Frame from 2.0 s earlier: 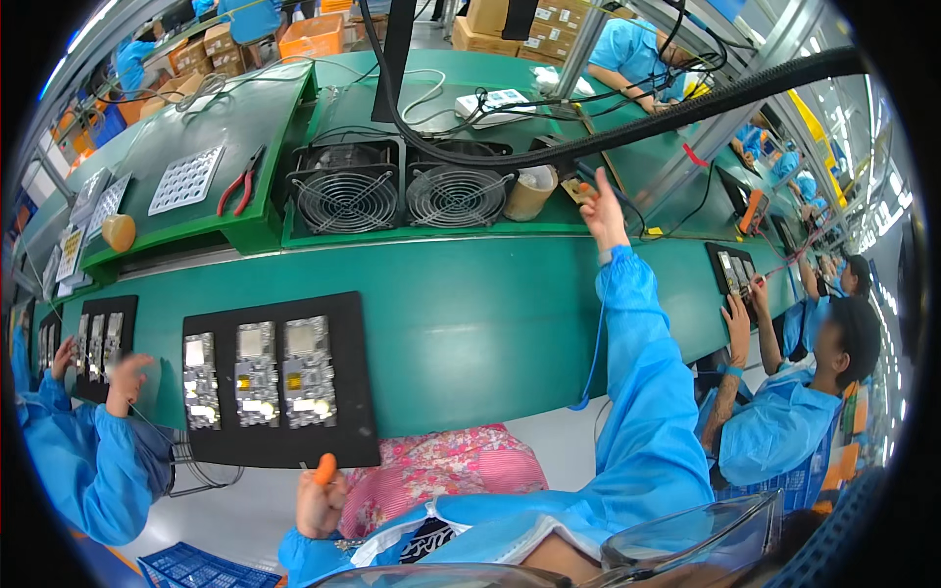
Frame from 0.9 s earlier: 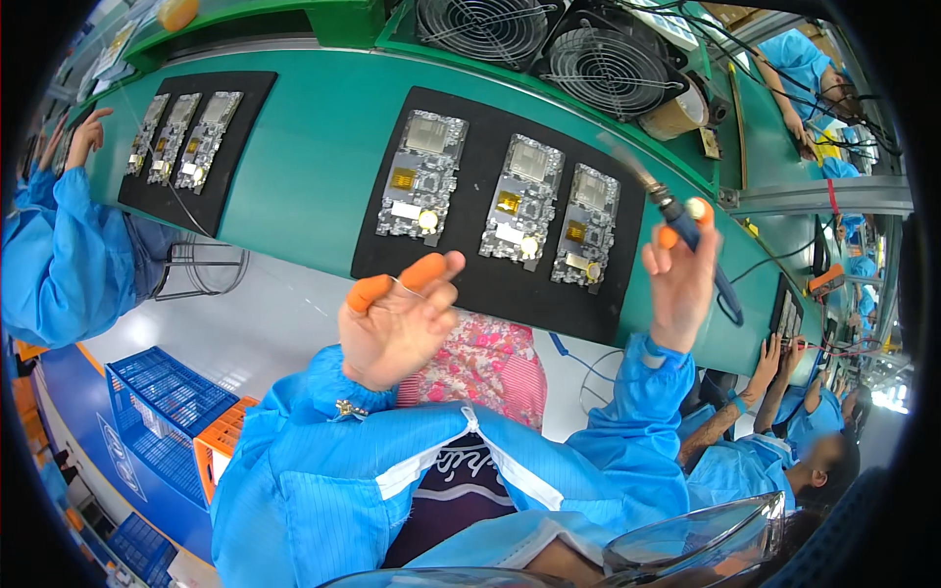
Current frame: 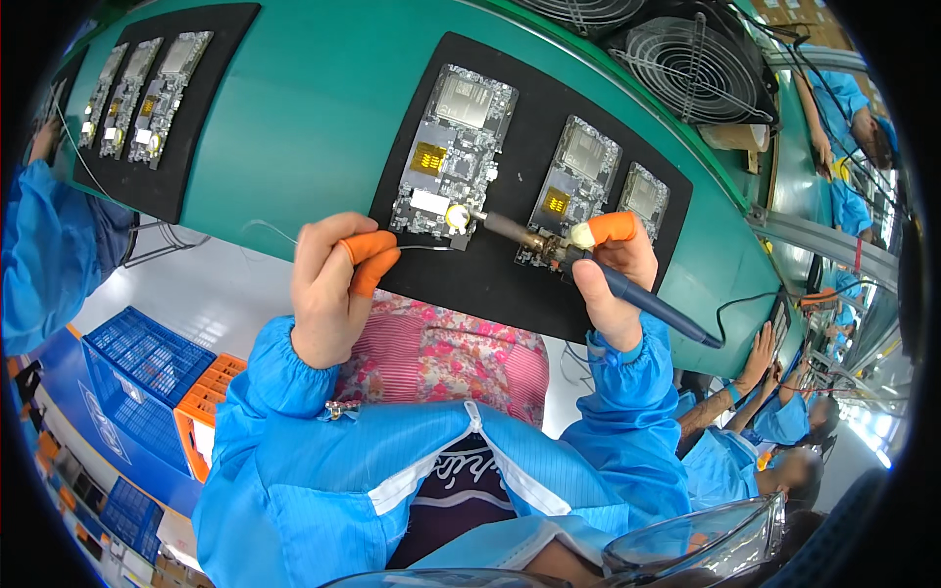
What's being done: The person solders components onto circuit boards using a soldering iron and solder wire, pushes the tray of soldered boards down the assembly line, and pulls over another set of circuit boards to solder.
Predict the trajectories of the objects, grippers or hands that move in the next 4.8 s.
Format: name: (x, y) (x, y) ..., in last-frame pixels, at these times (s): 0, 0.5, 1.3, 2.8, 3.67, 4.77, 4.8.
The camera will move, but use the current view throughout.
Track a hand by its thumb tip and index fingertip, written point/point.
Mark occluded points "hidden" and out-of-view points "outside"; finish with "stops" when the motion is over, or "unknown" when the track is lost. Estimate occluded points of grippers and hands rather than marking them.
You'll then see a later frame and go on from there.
soldering iron with dark blue handle: (588, 269) (576, 288) (565, 294) (569, 299) (558, 296) stops
thin silver solder wire: (400, 247) (409, 259) (415, 254) (418, 265) (435, 256) (416, 256) (416, 256)
left hand: (382, 257)/(377, 232) (392, 270)/(380, 258) (399, 268)/(383, 258) (403, 278)/(393, 261) (421, 271)/(413, 252) (393, 271)/(390, 253) (393, 270)/(390, 252)
right hand: (573, 264)/(583, 229) (575, 282)/(579, 258) (552, 284)/(571, 271) (557, 296)/(573, 271) (543, 292)/(562, 273) stops

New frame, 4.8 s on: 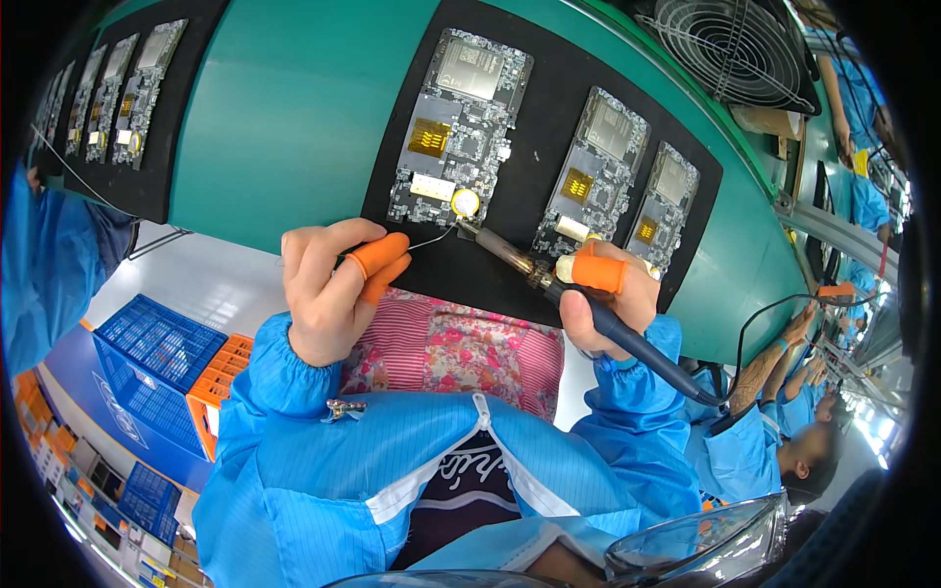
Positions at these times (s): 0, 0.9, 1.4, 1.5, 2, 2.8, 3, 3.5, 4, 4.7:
soldering iron with dark blue handle: (576, 297) (570, 298) (680, 310) (687, 302) (672, 316) (667, 316) (665, 317) (667, 318) (656, 322) (652, 322)
thin silver solder wire: (418, 245) (422, 249) (463, 269) (504, 270) (546, 277) (559, 264) (566, 262) (568, 273) (543, 268) (563, 258)
left hand: (392, 260)/(388, 242) (404, 253)/(402, 237) (434, 249)/(456, 223) (468, 263)/(491, 233) (522, 285)/(527, 266) (533, 271)/(544, 259) (541, 271)/(553, 260) (547, 278)/(564, 261) (518, 274)/(530, 256) (530, 270)/(546, 255)
right hand: (561, 289)/(578, 264) (553, 294)/(572, 266) (693, 310)/(685, 272) (704, 301)/(690, 272) (676, 308)/(673, 289) (657, 301)/(676, 284) (661, 304)/(668, 291) (663, 306)/(671, 289) (651, 314)/(661, 298) (645, 317)/(651, 295)

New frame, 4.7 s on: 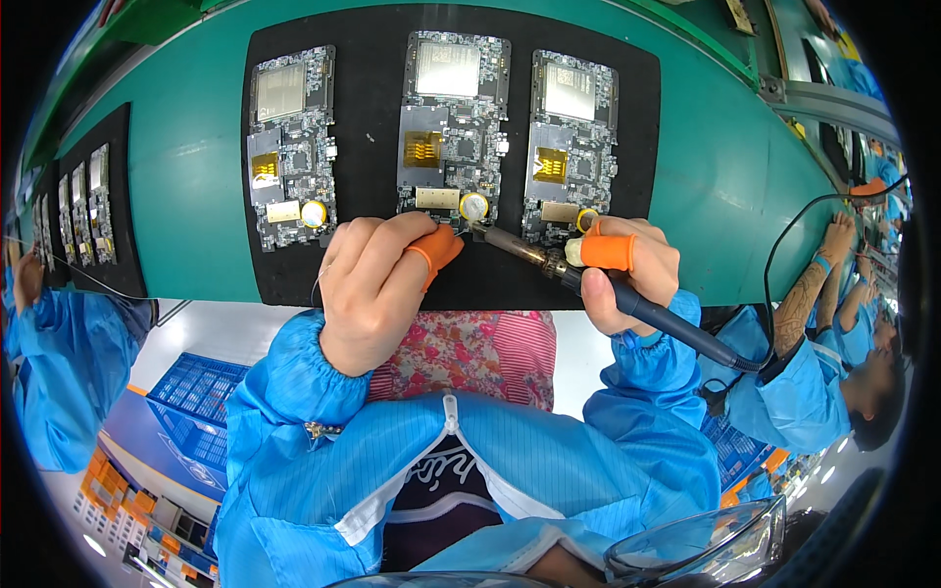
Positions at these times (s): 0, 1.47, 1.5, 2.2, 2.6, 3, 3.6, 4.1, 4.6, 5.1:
soldering iron with dark blue handle: (595, 284) (678, 286) (677, 286) (679, 287) (682, 289) (671, 291) stops
thin silver solder wire: (462, 234) (552, 252) (552, 252) (573, 240) (541, 252) (547, 245) (450, 248) (536, 240) (525, 251) (556, 240)
left hand: (432, 258)/(432, 238) (508, 266)/(512, 253) (507, 265)/(512, 253) (517, 254)/(527, 250) (491, 264)/(506, 247) (499, 261)/(510, 245) (517, 252)/(534, 240) (507, 251)/(522, 198) (482, 258)/(491, 236) (514, 247)/(524, 229)
right hand: (581, 281)/(590, 249) (684, 278)/(676, 255) (683, 280)/(675, 257) (680, 276)/(671, 252) (689, 280)/(683, 258) (665, 278)/(670, 263) (667, 274)/(674, 267) (670, 273)/(672, 260) (679, 278)/(675, 257) (669, 279)/(681, 253)

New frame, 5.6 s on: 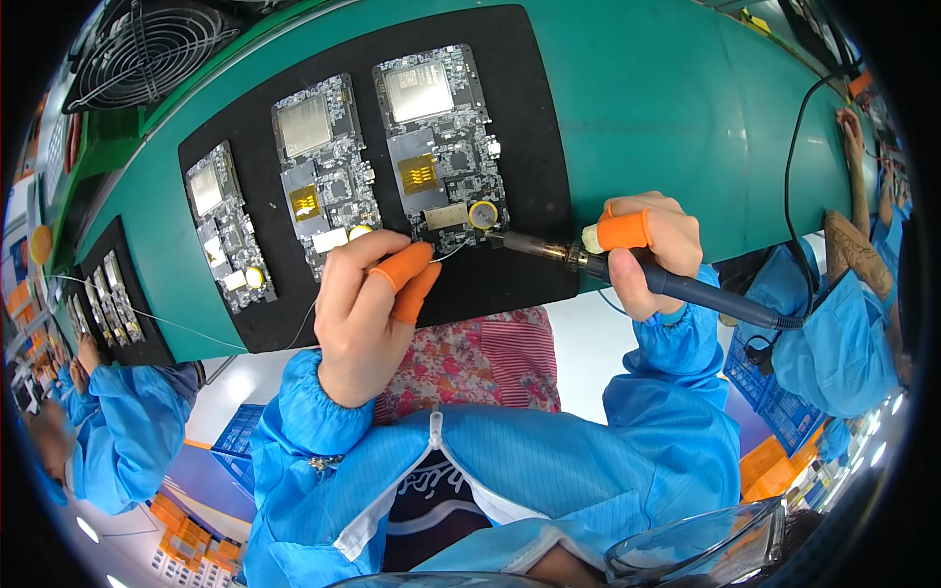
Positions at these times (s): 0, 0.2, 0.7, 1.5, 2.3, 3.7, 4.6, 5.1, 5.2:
soldering iron with dark blue handle: (617, 270) (616, 270) (625, 271) (760, 282) (736, 184) (556, 59) (548, 200) (444, 233) (439, 247)
thin silver solder wire: (440, 259) (458, 247) (423, 282) (166, 359) (166, 359) hidden hidden hidden hidden
black tray with three circuit boards: (356, 179) (356, 179) (356, 179) (474, 165) (829, 136) stops
black tray with three circuit boards: (112, 300) (112, 300) (112, 300) (112, 300) (112, 300) (112, 300) (128, 294) (166, 318) (185, 307)
left hand: (423, 267)/(415, 249) (443, 259)/(437, 240) (399, 268)/(387, 246) (321, 304)/(283, 253) (331, 480)/(348, 453) unknown
right hand: (610, 251)/(619, 216) (610, 251)/(637, 212) (629, 262)/(618, 232) (780, 283)/(758, 216) (800, 206)/(784, 154) (662, 41)/(591, 14) (587, 162)/(528, 124) (412, 209)/(413, 146) (406, 235)/(407, 159)

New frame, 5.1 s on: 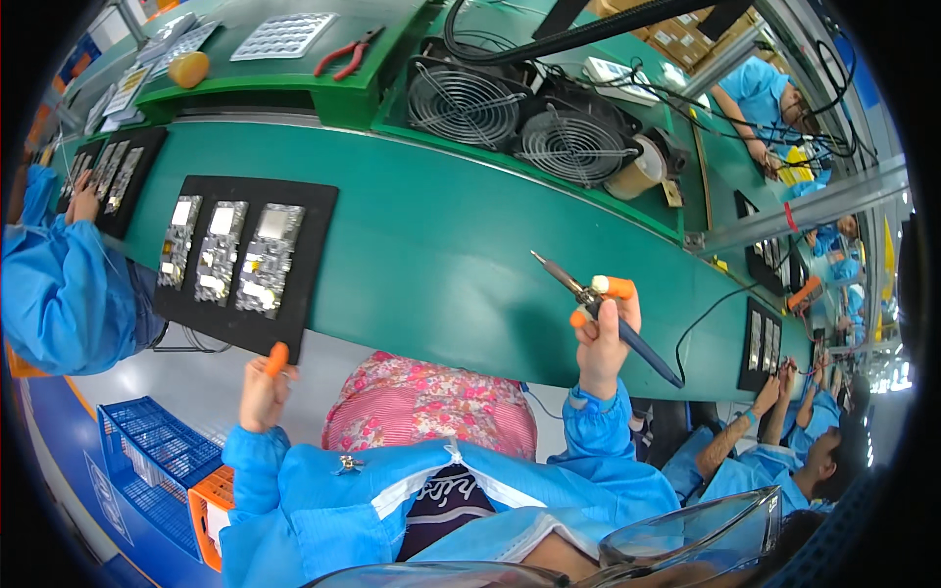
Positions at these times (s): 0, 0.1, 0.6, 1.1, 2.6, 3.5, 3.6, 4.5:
soldering iron with dark blue handle: (606, 316) (605, 319) (637, 338) (586, 328) (499, 328) (493, 330) (492, 331) (508, 336)
black tray with three circuit boards: (240, 262) (279, 270) (461, 273) (478, 277) stops
left hand: (276, 349)/(287, 369) (335, 362)/(347, 391) (557, 370)/(565, 392) (459, 343)/(490, 352) (395, 328)/(390, 316) (387, 331)/(383, 317) (388, 331)/(384, 317) (375, 327)/(376, 304)
right hand: (609, 301)/(602, 283) (607, 308)/(601, 287) (654, 339)/(638, 306) (584, 321)/(591, 296) (487, 321)/(493, 308) (482, 325)/(490, 311) (479, 324)/(489, 310) (495, 334)/(502, 314)

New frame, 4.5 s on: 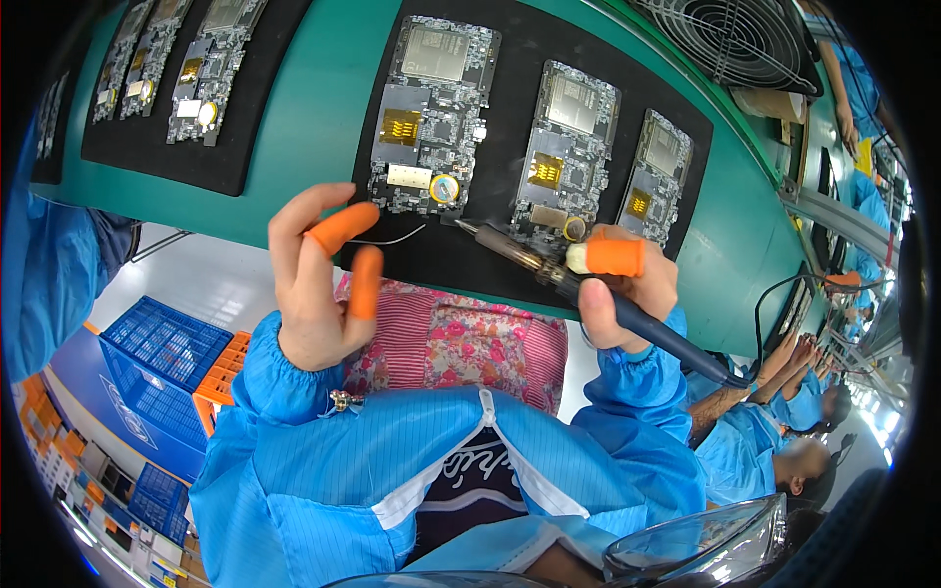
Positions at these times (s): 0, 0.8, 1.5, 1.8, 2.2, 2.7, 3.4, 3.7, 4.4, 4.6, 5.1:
soldering iron with dark blue handle: (591, 294) (663, 303) (658, 304) (667, 311) (655, 312) (649, 310) (695, 307) (706, 318) (700, 319) (700, 320) (705, 327)
thin silver solder wire: (385, 243) (540, 260) (553, 245) (520, 250) (522, 255) (532, 251) (582, 270) (614, 279) (611, 270) (620, 265) (600, 269)
left hand: (371, 247)/(370, 216) (514, 268)/(523, 255) (522, 254)/(534, 244) (505, 264)/(512, 236) (501, 267)/(505, 252) (503, 266)/(515, 250) (545, 271)/(571, 247) (592, 283)/(604, 272) (586, 276)/(601, 266) (588, 275)/(605, 265) (574, 275)/(596, 258)
right hand: (572, 285)/(587, 251) (666, 292)/(665, 270) (658, 287)/(660, 272) (667, 299)/(665, 280) (655, 298)/(659, 280) (645, 295)/(655, 284) (711, 302)/(699, 272) (725, 313)/(712, 286) (705, 307)/(701, 291) (705, 307)/(701, 292) (715, 319)/(705, 298)

